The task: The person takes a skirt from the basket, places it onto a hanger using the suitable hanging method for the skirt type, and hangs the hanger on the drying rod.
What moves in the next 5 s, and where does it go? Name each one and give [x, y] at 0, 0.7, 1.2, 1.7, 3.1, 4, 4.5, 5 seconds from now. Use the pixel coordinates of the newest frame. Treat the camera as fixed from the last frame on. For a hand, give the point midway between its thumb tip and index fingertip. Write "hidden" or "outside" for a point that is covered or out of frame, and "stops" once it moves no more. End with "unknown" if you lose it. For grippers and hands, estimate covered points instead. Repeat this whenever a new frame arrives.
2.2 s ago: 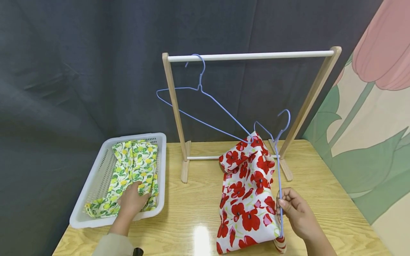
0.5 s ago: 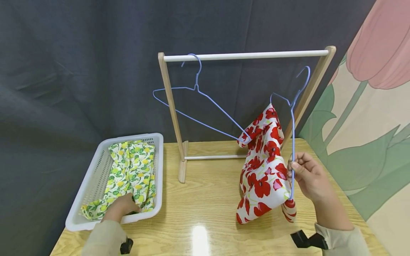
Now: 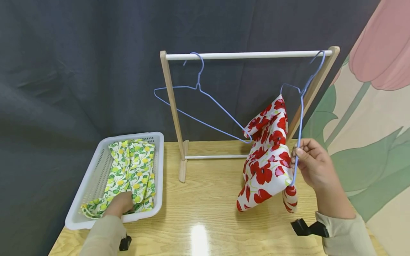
blue wire hanger: [302, 101] [308, 89] [308, 85] [305, 90] [300, 90] [297, 90] stops
red floral skirt: [269, 155] [273, 146] [276, 142] [276, 140] [273, 140] stops
lemon print skirt: [130, 174] [131, 174] [133, 175] [134, 175] [138, 175] [139, 179] [141, 182] [147, 186]
right hand: [302, 150] [303, 134] [301, 125] [298, 125] [296, 134] [279, 160] [272, 170] [268, 175]

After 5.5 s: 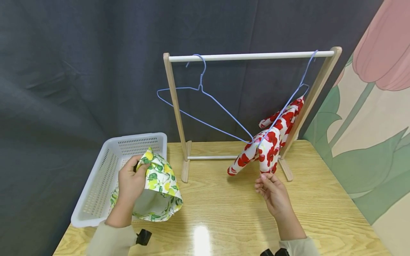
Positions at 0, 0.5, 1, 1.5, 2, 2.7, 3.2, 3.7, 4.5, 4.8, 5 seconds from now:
lemon print skirt: [158, 185] [167, 184] [178, 183] [187, 182] [194, 183] [199, 187] [201, 190] [203, 193] [201, 199] [201, 201] [201, 202]
left hand: [154, 160] [162, 158] [172, 156] [182, 155] [194, 159] [206, 167] [210, 171] [210, 176] [208, 181] [208, 186] [206, 188]
right hand: [267, 177] [266, 178] [264, 179] [263, 182] [258, 184] [245, 188] [235, 194] [227, 196] stops

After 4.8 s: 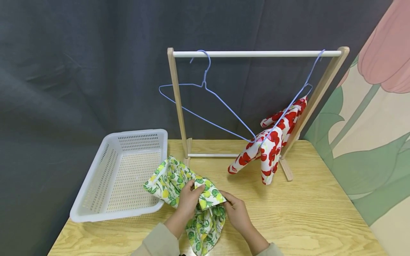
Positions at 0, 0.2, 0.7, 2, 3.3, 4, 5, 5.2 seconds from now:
lemon print skirt: [201, 199] [201, 200] [202, 203] [202, 202] [217, 207] [217, 208] [219, 212] [221, 214]
left hand: [208, 184] [207, 186] [202, 183] [184, 183] [188, 210] [190, 191] [191, 202] [190, 206]
right hand: [224, 196] [225, 195] [228, 196] [244, 196] [263, 187] [264, 189] [265, 186] [265, 186]

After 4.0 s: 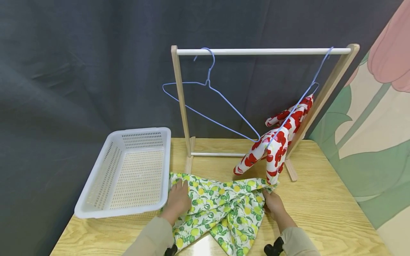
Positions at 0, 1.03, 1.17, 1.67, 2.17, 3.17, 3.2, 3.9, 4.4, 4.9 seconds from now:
left hand: [192, 190] [193, 201] [193, 204] [195, 183] [189, 164] [190, 163] [191, 163] [187, 214] [188, 240] [179, 219]
right hand: [268, 189] [269, 187] [268, 186] [268, 192] [267, 184] [268, 186] [268, 186] [268, 209] [265, 220] [270, 219]

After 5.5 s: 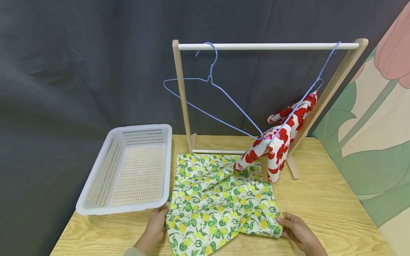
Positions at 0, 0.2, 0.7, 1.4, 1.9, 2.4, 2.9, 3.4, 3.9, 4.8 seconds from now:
left hand: [172, 205] [180, 222] [176, 219] [169, 207] [173, 206] [172, 206] [172, 211] [192, 218] [215, 232] [240, 247]
right hand: [281, 220] [279, 217] [283, 225] [274, 218] [268, 214] [270, 213] [276, 208] [282, 185] [289, 166] [268, 127]

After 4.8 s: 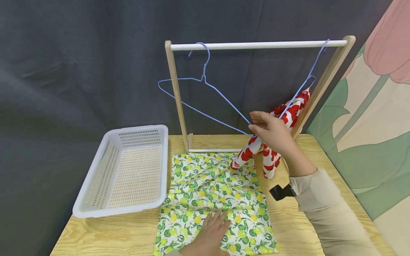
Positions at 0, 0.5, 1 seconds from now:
left hand: [236, 239] [241, 239] [240, 228]

